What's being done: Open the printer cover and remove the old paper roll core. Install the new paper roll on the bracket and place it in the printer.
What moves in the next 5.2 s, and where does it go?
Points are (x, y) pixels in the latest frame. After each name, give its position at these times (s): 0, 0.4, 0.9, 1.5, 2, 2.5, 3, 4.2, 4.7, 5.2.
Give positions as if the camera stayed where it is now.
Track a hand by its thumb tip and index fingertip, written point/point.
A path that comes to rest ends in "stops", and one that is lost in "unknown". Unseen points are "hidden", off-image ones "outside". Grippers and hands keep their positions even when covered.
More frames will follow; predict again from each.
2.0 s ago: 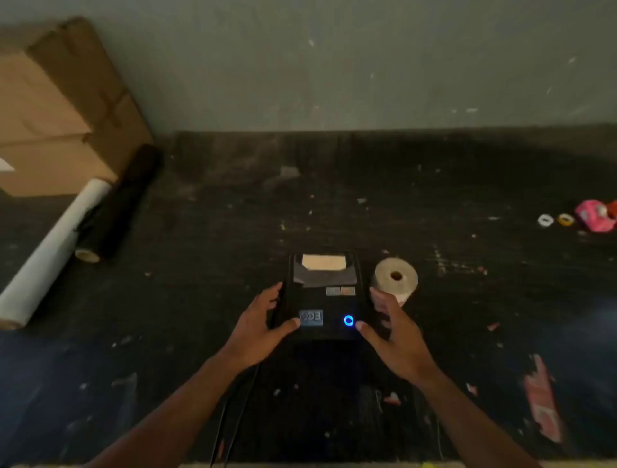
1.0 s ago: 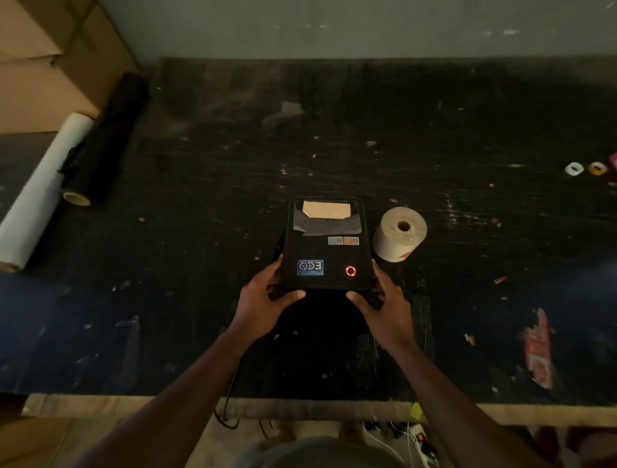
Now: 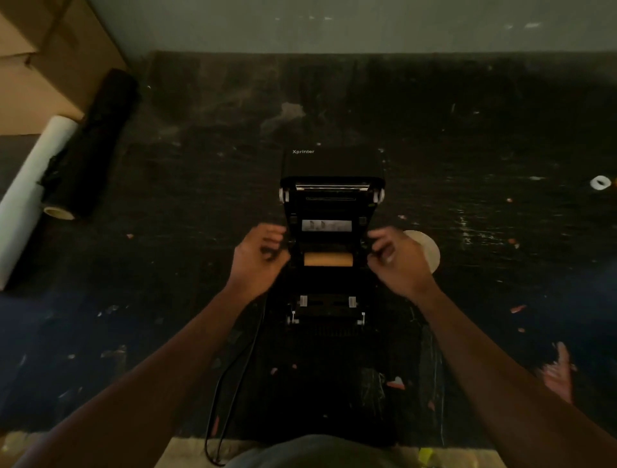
brown cardboard roll core: (328, 260) (329, 254) (389, 318) (431, 321) (473, 341) (483, 355) (448, 331) hidden hidden hidden
white paper roll: (422, 253) (422, 253) (422, 253) (422, 253) (422, 253) (422, 253) (417, 259) (433, 289) (422, 291) (416, 288)
black roll spindle: hidden hidden hidden (473, 340) (454, 322) (453, 334) hidden hidden hidden hidden
black spindle end plate: hidden (357, 253) (419, 320) (458, 336) hidden hidden hidden hidden hidden hidden
black spindle end plate: hidden (302, 252) (358, 297) (402, 294) (418, 289) hidden hidden hidden hidden hidden
small orange sticker: (418, 284) (418, 284) (418, 284) (418, 284) (418, 284) (418, 284) (418, 284) (441, 293) (436, 300) (433, 298)
left hand: (287, 254)/(284, 230) (299, 260)/(303, 243) (361, 306)/(359, 298) (407, 306)/(400, 297) (422, 297)/(416, 289) (422, 305)/(415, 303) (437, 293)/(426, 269) (447, 291)/(427, 293) (437, 298)/(417, 301) (427, 296)/(410, 297)
right hand: (370, 259)/(370, 234) (357, 262)/(356, 248) (419, 319)/(414, 316) (463, 324)/(460, 322) (496, 356)/(491, 350) (504, 368)/(507, 364) (455, 349)/(465, 343) (461, 316)/(465, 296) (458, 311)/(469, 297) (451, 309)/(458, 305)

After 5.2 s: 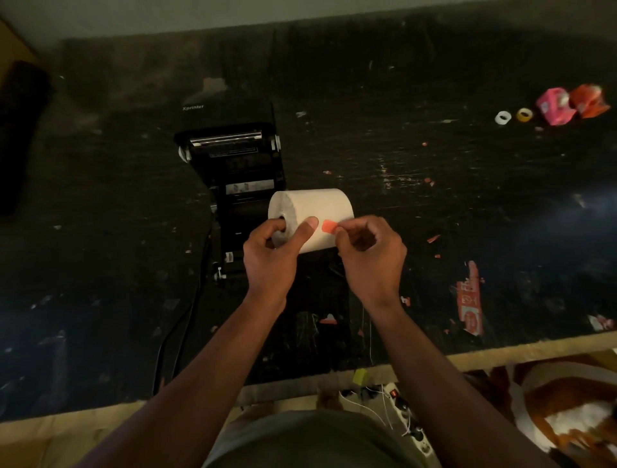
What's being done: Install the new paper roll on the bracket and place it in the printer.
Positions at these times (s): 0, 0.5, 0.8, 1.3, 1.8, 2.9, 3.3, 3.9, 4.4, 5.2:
white paper roll: (311, 219) (299, 216) (288, 225) (286, 237) (260, 255) (277, 253) (282, 259) (279, 263) (283, 263) (285, 263)
black roll spindle: hidden (347, 274) (347, 274) (347, 274) hidden (337, 245) (322, 256) (320, 261) (322, 261) (334, 261)
black spindle end plate: hidden hidden hidden hidden hidden hidden hidden (384, 274) (372, 249) (327, 259)
small orange sticker: (330, 227) (367, 245) hidden hidden hidden (353, 259) stops
left hand: (311, 220)/(302, 226) (294, 213)/(290, 219) (279, 224)/(276, 231) (274, 238)/(273, 242) (238, 257)/(238, 251) (252, 255)/(254, 245) (255, 259)/(261, 248) (247, 262)/(257, 249) (250, 260)/(262, 248) (261, 260)/(266, 248)
right hand: (337, 230)/(340, 224) (367, 245)/(381, 249) (357, 263)/(367, 265) (345, 262)/(356, 245) (336, 275)/(341, 268) (367, 237)/(362, 229) (325, 254)/(328, 249) (378, 278)/(384, 262) (371, 266)/(386, 242) (330, 276)/(333, 254)

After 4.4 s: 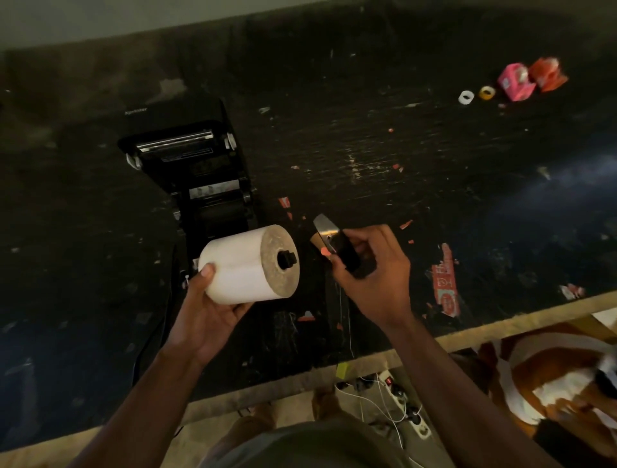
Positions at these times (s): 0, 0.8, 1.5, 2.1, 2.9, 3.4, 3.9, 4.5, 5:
white paper roll: (250, 264) (248, 265) (348, 259) (392, 274) (346, 243) (317, 250) (271, 251) (186, 271) (188, 242)
black roll spindle: (286, 259) (295, 258) (312, 251) (360, 263) (308, 233) (273, 246) hidden hidden hidden
black spindle end plate: (335, 241) (286, 257) hidden hidden hidden hidden hidden (220, 252) (222, 232)
black spindle end plate: hidden hidden hidden (302, 232) (300, 229) (276, 247) (233, 255) hidden hidden
left hand: (210, 265)/(226, 251) (220, 265)/(228, 251) (293, 233)/(289, 234) (303, 252)/(293, 228) (291, 230)/(292, 215) (260, 248)/(264, 228) (221, 263)/(223, 235) (151, 295)/(165, 278) (165, 269)/(159, 248)
right hand: (335, 259)/(348, 234) (291, 274)/(292, 251) (378, 257)/(371, 254) (427, 276)/(424, 265) (374, 242)/(370, 245) (338, 245)/(344, 252) (287, 244)/(307, 244) (194, 265)/(226, 250) (202, 246)/(222, 223)

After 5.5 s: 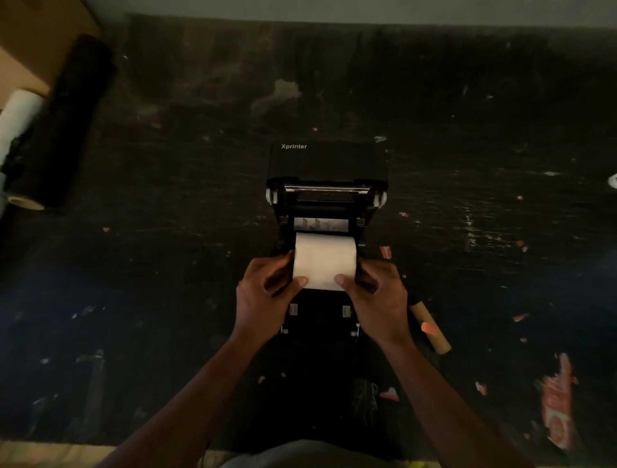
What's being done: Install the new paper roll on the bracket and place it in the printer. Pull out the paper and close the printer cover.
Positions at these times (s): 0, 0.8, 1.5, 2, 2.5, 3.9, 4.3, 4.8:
left hand: (301, 281)/(290, 255) (299, 282)/(288, 257) (298, 279)/(291, 272) (296, 299)/(293, 292) (297, 300)/(295, 298) (308, 312)/(298, 312) (302, 340)/(311, 323) (301, 334)/(312, 327)
right hand: (340, 280)/(349, 266) (340, 277)/(351, 261) (344, 281)/(354, 277) (348, 298)/(350, 296) (343, 300)/(348, 303) (328, 329)/(329, 314) (335, 334)/(331, 329) (333, 341)/(328, 332)

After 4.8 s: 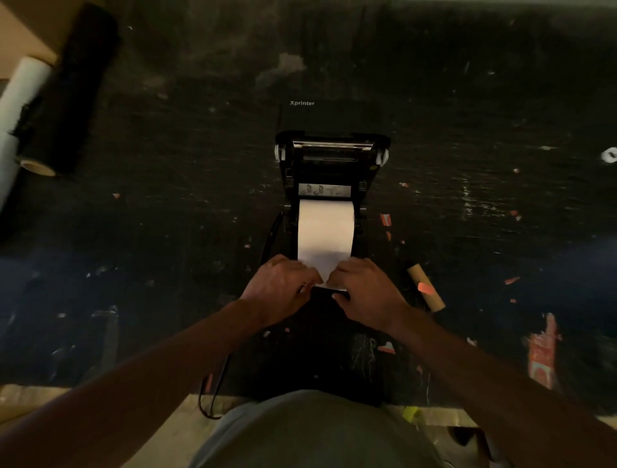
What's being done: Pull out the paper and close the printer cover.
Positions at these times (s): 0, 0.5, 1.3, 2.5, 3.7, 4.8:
black printer cover: (334, 142) (334, 142) (332, 145) (325, 242) stops
left hand: (305, 286)/(316, 280) (306, 301)/(317, 297) (271, 173)/(272, 159) (281, 288)/(273, 260) stops
right hand: (335, 294)/(331, 286) (354, 307)/(341, 303) (388, 176)/(393, 168) (368, 292)/(379, 271) stops

